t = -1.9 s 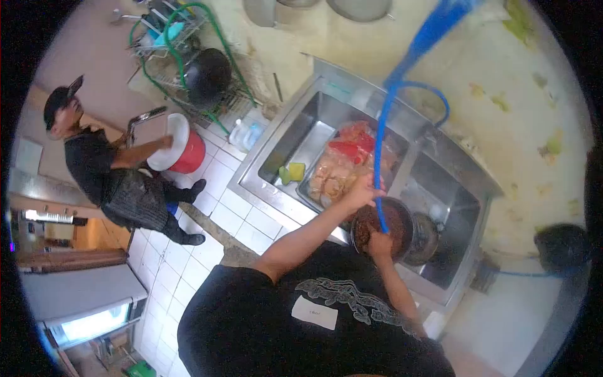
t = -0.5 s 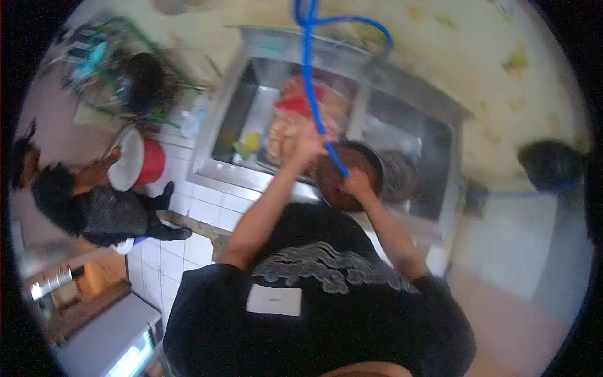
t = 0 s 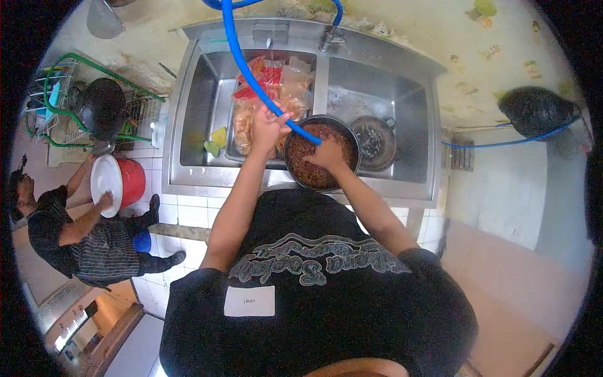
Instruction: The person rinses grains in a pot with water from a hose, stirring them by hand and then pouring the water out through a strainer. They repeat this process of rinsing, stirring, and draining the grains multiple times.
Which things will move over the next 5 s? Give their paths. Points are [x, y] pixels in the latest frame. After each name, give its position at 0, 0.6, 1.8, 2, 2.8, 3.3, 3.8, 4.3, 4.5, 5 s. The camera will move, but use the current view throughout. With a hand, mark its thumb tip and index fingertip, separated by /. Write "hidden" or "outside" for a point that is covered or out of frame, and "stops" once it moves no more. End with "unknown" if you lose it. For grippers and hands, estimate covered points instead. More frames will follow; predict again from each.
blue water hose: [249, 77] [246, 77] [201, 111] [195, 121] [176, 100] [161, 103] [159, 95] [165, 95] [170, 88] [197, 106]
left hand: [288, 116]/[281, 107] [308, 121]/[299, 114] [277, 171]/[268, 164] [277, 173]/[268, 168] [277, 156]/[268, 148] [276, 168]/[265, 160] [276, 166]/[264, 158] [282, 169]/[272, 160] [287, 167]/[277, 156] [283, 169]/[273, 162]
right hand: [311, 159]/[318, 143] [314, 165]/[328, 141] [304, 151]/[306, 135] [314, 154]/[308, 136] [299, 152]/[306, 135] [298, 148]/[302, 142] [312, 166]/[305, 156] [314, 173]/[309, 155] [306, 166]/[304, 150] [303, 166]/[301, 145]

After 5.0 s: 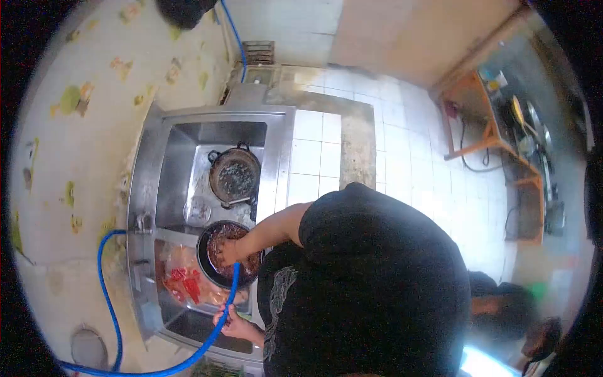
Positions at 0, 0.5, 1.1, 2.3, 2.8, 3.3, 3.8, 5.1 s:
blue water hose: [184, 366] [175, 334] [162, 330] [161, 345] [158, 341] [163, 337] [164, 335] [159, 338]
left hand: [231, 305]/[225, 313] [218, 304]/[211, 306] [219, 304]/[211, 307] [216, 312]/[208, 317] [217, 309]/[210, 314] stops
right hand: [244, 265]/[225, 266] [239, 276]/[211, 270] [247, 271]/[223, 271] [237, 260]/[226, 263] [235, 264]/[228, 263] [246, 263]/[230, 269] [218, 256]/[208, 251] [239, 254]/[221, 272]

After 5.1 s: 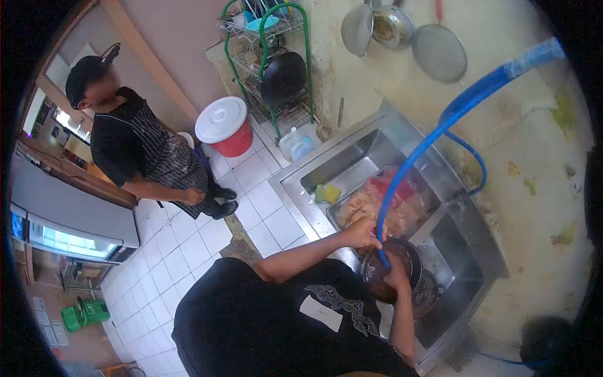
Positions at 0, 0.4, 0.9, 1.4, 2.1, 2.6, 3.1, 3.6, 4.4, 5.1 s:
blue water hose: [408, 162] [402, 166] [376, 171] [372, 174] [377, 179] [378, 169] [381, 154] [382, 148] stops
right hand: [383, 277]/[386, 251] [370, 261]/[380, 247] [375, 284]/[378, 264] [387, 283]/[388, 261] [385, 287]/[382, 271] [384, 274]/[386, 268] [380, 276]/[383, 269] [401, 264]/[403, 257] [371, 280]/[378, 258] [399, 253]/[396, 250]

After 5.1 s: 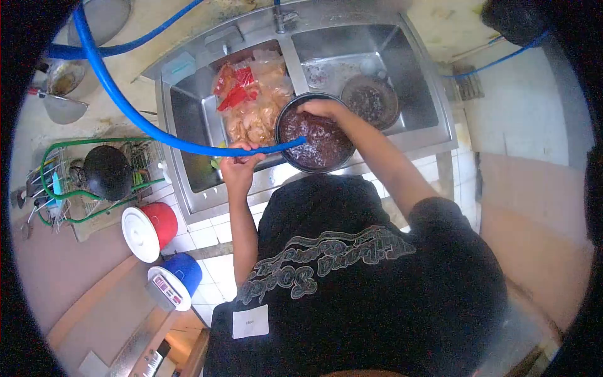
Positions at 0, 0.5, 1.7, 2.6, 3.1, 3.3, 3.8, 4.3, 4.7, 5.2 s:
blue water hose: [146, 127] [158, 136] [190, 147] [202, 130] [184, 108] [183, 102] [185, 98] [183, 101] [200, 130] [202, 146]
right hand: [298, 115]/[297, 115] [304, 129]/[300, 134] [324, 153]/[297, 141] [290, 124]/[286, 122] [308, 127]/[300, 130] [304, 121]/[292, 121] [307, 124]/[307, 127] [330, 157]/[297, 152] [309, 145]/[304, 139] [316, 151]/[312, 147]

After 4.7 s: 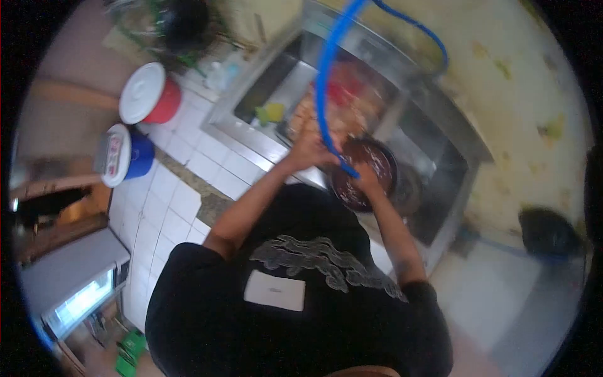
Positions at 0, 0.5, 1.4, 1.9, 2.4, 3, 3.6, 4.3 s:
blue water hose: [321, 90] [309, 100] [308, 87] [307, 87] [307, 92] [309, 96] [313, 100] [308, 97]
right hand: [350, 178]/[350, 171] [348, 187]/[347, 181] [355, 160]/[346, 165] [357, 166]/[344, 152] [342, 163]/[337, 167] [362, 168]/[351, 159] [353, 173]/[350, 173] [362, 172]/[355, 163]

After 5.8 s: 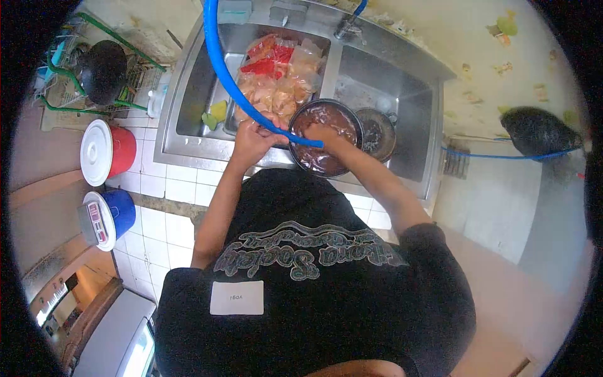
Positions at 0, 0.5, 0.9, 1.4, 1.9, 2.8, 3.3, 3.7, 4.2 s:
blue water hose: [227, 82] [219, 69] [212, 65] [212, 65] [216, 71] [201, 55] [204, 47] [200, 32] [196, 6]
left hand: [285, 139]/[278, 126] [287, 135]/[279, 123] [285, 137]/[277, 124] [284, 137]/[277, 124] [285, 137]/[277, 125] [282, 128]/[274, 113] [286, 120]/[278, 107] [289, 120]/[280, 105] [264, 99]/[258, 86]
right hand: [312, 144]/[313, 138] [323, 121]/[331, 119] [317, 127]/[311, 132] [323, 126]/[321, 121] [323, 131]/[320, 136] [309, 143]/[308, 126] [345, 106]/[320, 107] [339, 108]/[314, 109] [338, 125]/[333, 120]

